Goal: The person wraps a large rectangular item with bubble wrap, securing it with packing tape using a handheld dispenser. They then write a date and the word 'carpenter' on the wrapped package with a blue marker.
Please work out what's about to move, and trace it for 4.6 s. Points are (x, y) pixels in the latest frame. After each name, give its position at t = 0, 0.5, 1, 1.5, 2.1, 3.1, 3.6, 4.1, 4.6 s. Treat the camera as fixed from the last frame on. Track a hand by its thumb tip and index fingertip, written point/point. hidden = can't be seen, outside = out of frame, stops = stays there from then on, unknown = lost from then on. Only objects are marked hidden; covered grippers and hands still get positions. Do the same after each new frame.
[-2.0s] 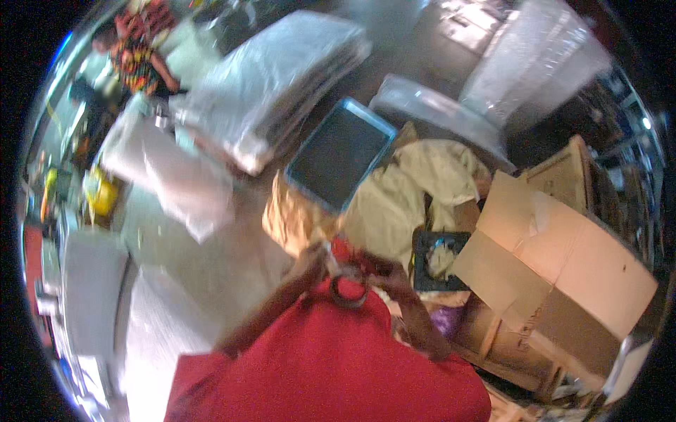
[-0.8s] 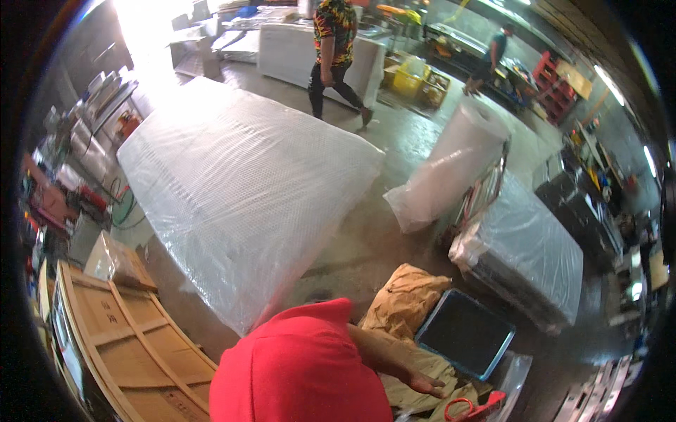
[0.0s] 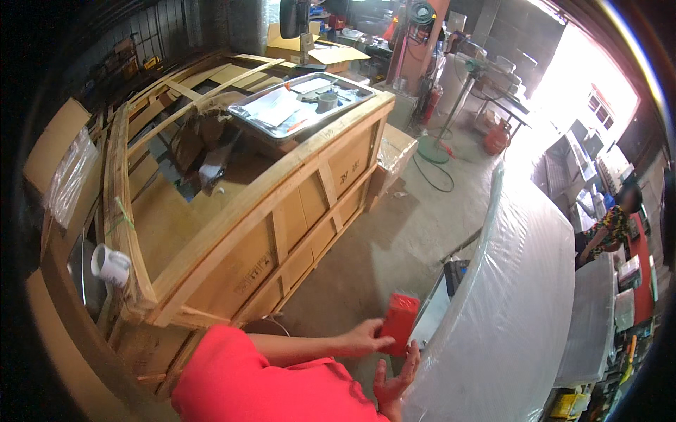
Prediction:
red tape dispenser: (398, 324) (314, 113) (290, 124) (287, 132) hidden hidden hidden hidden hidden
blue marker: hidden (336, 97) (336, 97) (389, 108) (445, 125) (544, 198) (549, 203) (559, 234) (564, 283)
blue marker cap: hidden hidden hidden hidden (439, 113) (534, 198) (538, 203) (531, 232) (565, 259)
left hand: (394, 341)/(399, 332) (309, 123)/(306, 118) (306, 107)/(299, 106) (325, 122)/(325, 122) (435, 108)/(442, 109) (532, 192)/(534, 196) (535, 201)/(538, 205) (532, 228)/(525, 229) (561, 260)/(565, 257)
right hand: (382, 364)/(414, 346) (395, 318)/(403, 305) (399, 205)/(398, 195) (375, 157)/(368, 147) (439, 118)/(434, 117) (536, 202)/(543, 211) (543, 203)/(542, 207) (554, 235)/(554, 244) (561, 291)/(560, 293)

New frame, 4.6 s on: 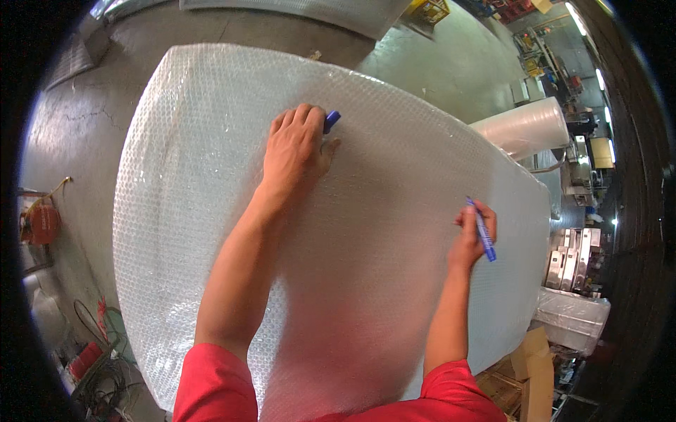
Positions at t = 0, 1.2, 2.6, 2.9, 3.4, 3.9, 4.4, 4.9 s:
blue marker: (482, 230) (357, 231) (402, 222) (385, 228) (382, 230) (382, 234) (395, 233) (395, 228)
left hand: (334, 142)/(323, 121) (349, 155)/(329, 120) (344, 154)/(325, 122) stops
right hand: (468, 208)/(468, 208) (339, 224)/(349, 218) (383, 210)/(390, 207) (369, 222)/(373, 214) (363, 220)/(368, 218) (369, 222)/(372, 222) (376, 223)/(382, 221) (377, 215)/(382, 216)

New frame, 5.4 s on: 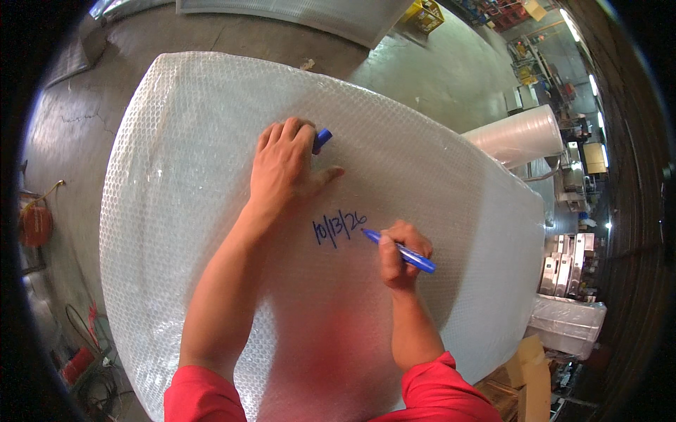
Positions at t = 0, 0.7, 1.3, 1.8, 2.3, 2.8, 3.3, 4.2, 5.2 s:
blue marker: (400, 251) (369, 284) (367, 288) (372, 277) (383, 273) (391, 272) (394, 270) (398, 264) (380, 308)
right hand: (386, 233)/(388, 234) (346, 278)/(350, 269) (344, 280)/(346, 274) (351, 272)/(355, 266) (359, 265)/(365, 258) (366, 264)/(371, 259) (369, 262)/(374, 258) (378, 255)/(383, 249) (361, 302)/(364, 292)

